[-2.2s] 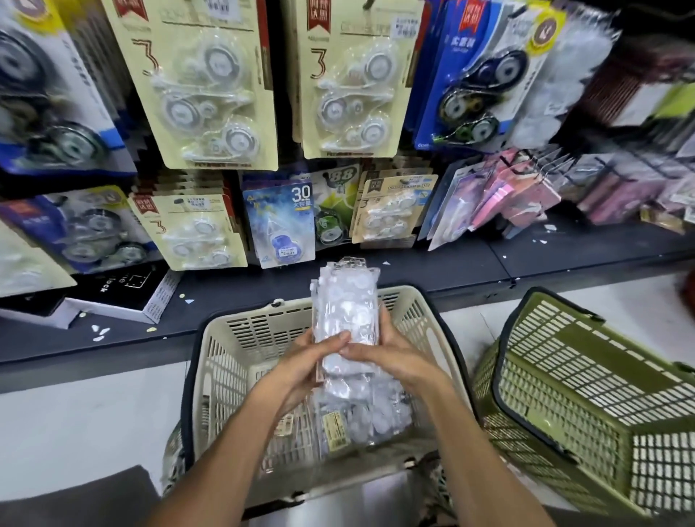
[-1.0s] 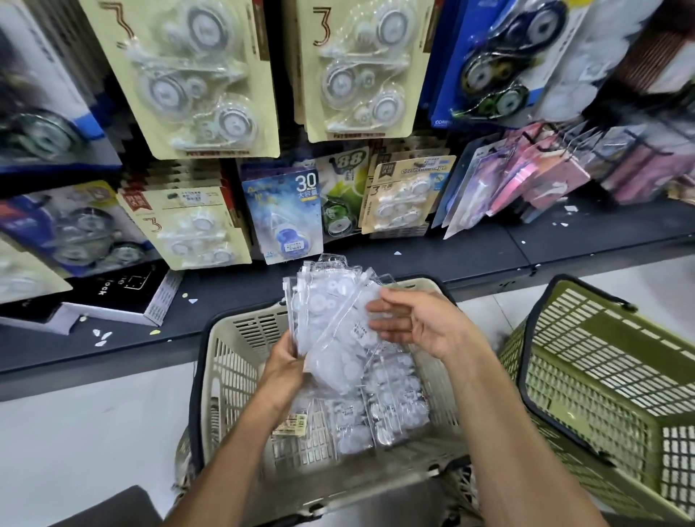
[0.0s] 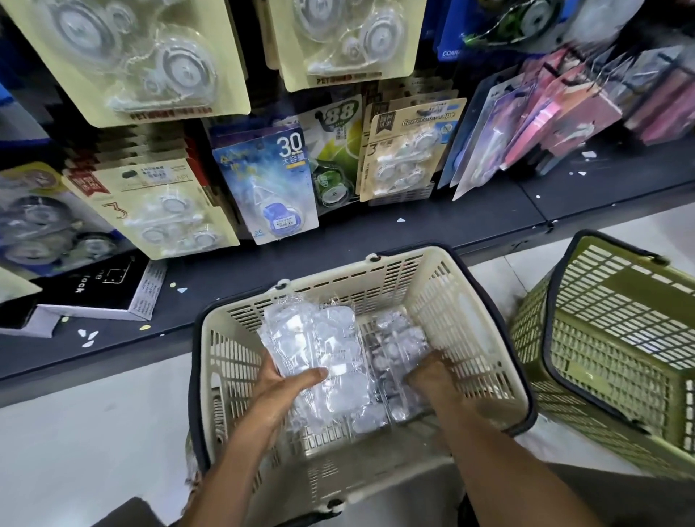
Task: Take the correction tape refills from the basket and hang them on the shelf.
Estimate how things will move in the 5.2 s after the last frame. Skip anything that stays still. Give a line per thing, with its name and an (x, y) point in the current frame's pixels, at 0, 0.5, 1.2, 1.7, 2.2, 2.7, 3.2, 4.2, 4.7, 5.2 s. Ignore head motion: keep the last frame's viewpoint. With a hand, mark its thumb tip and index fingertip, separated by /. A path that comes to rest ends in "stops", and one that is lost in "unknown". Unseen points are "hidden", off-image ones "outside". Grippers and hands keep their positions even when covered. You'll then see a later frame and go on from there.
stack of clear correction tape refill packs: (316, 362) (314, 363) (353, 358) (441, 104) (488, 41) (470, 57) (507, 45) (518, 35) (515, 38) (511, 39)
clear correction tape refill pack: (404, 359) (396, 357) (454, 295) hidden hidden outside outside outside outside outside
left hand: (333, 372)/(285, 333) (326, 373)/(278, 342) (380, 363)/(319, 321) (607, 12)/(437, 89) outside/(486, 39) (539, 9)/(454, 52) outside/(479, 49) outside/(474, 49) outside/(472, 50) outside/(474, 49)
right hand: (412, 370)/(427, 362) (387, 388)/(408, 379) (464, 282)/(480, 279) outside outside outside outside outside outside outside

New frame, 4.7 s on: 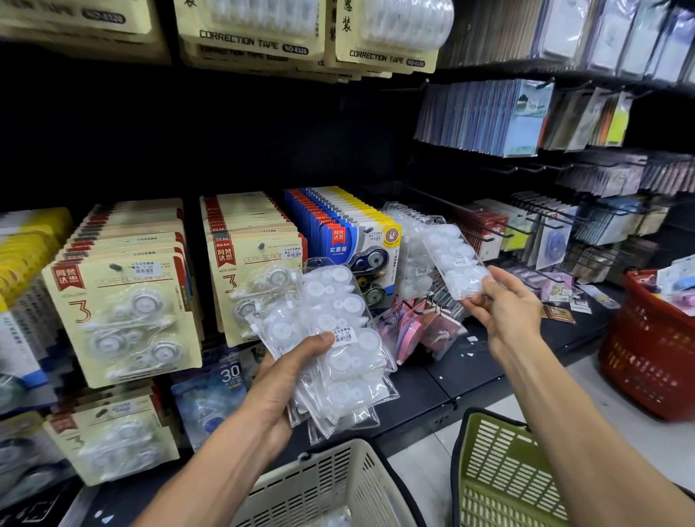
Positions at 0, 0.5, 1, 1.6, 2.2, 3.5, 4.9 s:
stack of clear correction tape refill packs: (328, 346) (326, 346) (324, 346) (304, 346) (315, 349) (314, 352) (301, 340)
clear correction tape refill pack: (454, 260) (454, 259) (430, 258) (412, 249) (412, 249) hidden hidden
clear correction tape refill pack: hidden hidden hidden hidden (355, 287) (424, 259) hidden
left hand: (336, 344)/(324, 335) (333, 348)/(324, 335) (332, 345)/(319, 336) (314, 341)/(300, 331) (330, 323)/(303, 321) (319, 329)/(304, 320) (315, 308)/(295, 307)
right hand: (483, 279)/(484, 268) (482, 277)/(484, 267) (445, 273)/(453, 256) (407, 287)/(411, 282) (374, 312)/(378, 303) (444, 269)/(446, 258) (406, 273)/(408, 272)

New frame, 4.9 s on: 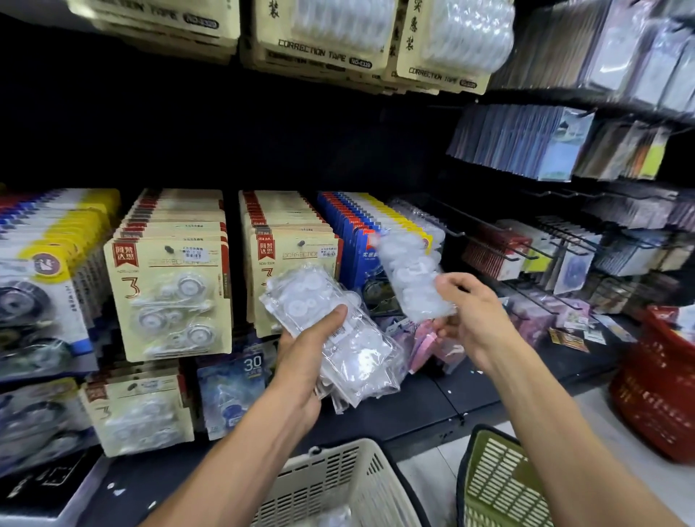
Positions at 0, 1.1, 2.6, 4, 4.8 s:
clear correction tape refill pack: (413, 275) (437, 252) hidden hidden hidden
clear correction tape refill pack: hidden hidden (475, 273) (444, 261) hidden
clear correction tape refill pack: hidden hidden hidden (374, 335) (470, 275)
left hand: (355, 307)/(328, 305) (323, 288)/(348, 309) (349, 314)/(328, 302) (340, 317)/(331, 300) (340, 321)/(332, 304)
right hand: (439, 283)/(440, 283) (384, 315)/(382, 324) (486, 303)/(493, 290) (379, 336)/(380, 339) (476, 300)/(483, 291)

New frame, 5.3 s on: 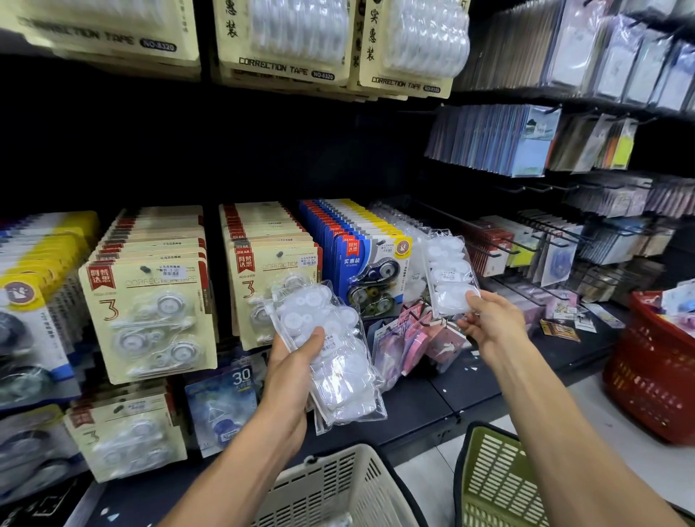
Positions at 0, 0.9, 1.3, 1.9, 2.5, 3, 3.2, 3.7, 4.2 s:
stack of clear correction tape refill packs: (327, 351) (328, 352) (331, 354) (329, 353) (318, 339) stops
clear correction tape refill pack: (450, 274) (460, 279) (462, 275) (438, 274) (420, 259) hidden hidden hidden hidden
clear correction tape refill pack: hidden hidden hidden hidden (356, 309) (454, 269) stops
left hand: (324, 332)/(318, 318) (326, 330)/(319, 315) (328, 331)/(321, 316) (318, 328)/(317, 316) (315, 328)/(302, 301) (316, 330)/(303, 301) (317, 330)/(310, 305) (317, 332)/(307, 301) (317, 331)/(306, 300)
right hand: (462, 295)/(467, 292) (488, 290)/(493, 288) (489, 286)/(495, 288) (438, 296)/(459, 283) (380, 318)/(383, 320) (462, 294)/(472, 282) (466, 298)/(474, 288) (468, 299)/(477, 292) (471, 300)/(488, 296)

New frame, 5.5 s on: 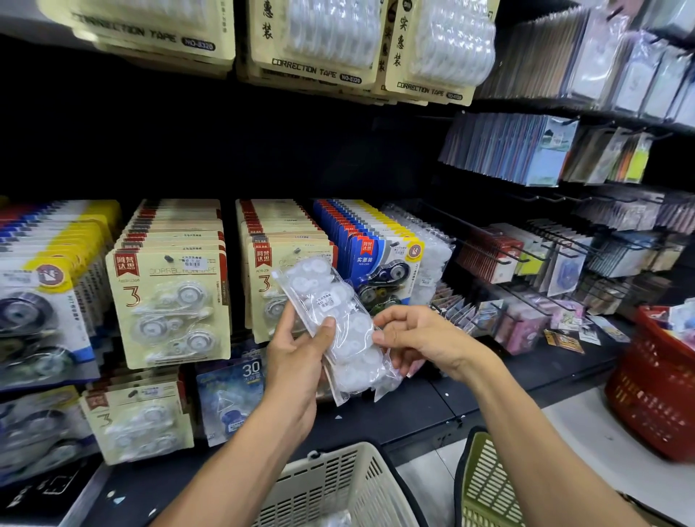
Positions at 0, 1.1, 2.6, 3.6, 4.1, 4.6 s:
clear correction tape refill pack: hidden (403, 257) (446, 279) hidden hidden hidden
left hand: (335, 322)/(315, 288) (346, 325)/(336, 305) (329, 328)/(331, 304) (362, 357)/(334, 296) stops
right hand: (369, 337)/(371, 329) (424, 285)/(422, 288) (440, 309)/(450, 302) (485, 298)/(483, 307) (492, 306)/(486, 314) (494, 300)/(489, 309)

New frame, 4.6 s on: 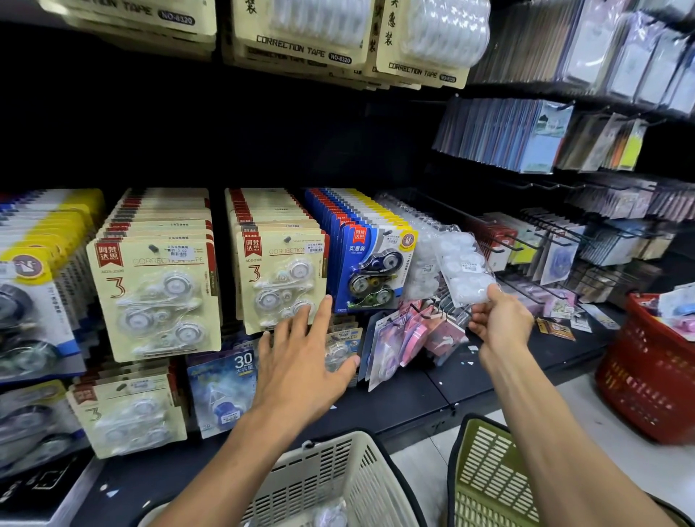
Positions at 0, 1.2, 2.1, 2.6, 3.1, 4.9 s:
clear correction tape refill pack: (463, 268) (426, 269) (431, 265) hidden hidden hidden
clear refill pack with yellow label: hidden hidden (319, 526) (319, 526) (319, 526) outside
left hand: (357, 347)/(324, 283) (346, 347)/(320, 288) outside outside outside outside
right hand: (488, 288)/(482, 297) (428, 285)/(425, 299) outside outside outside outside/(335, 518)

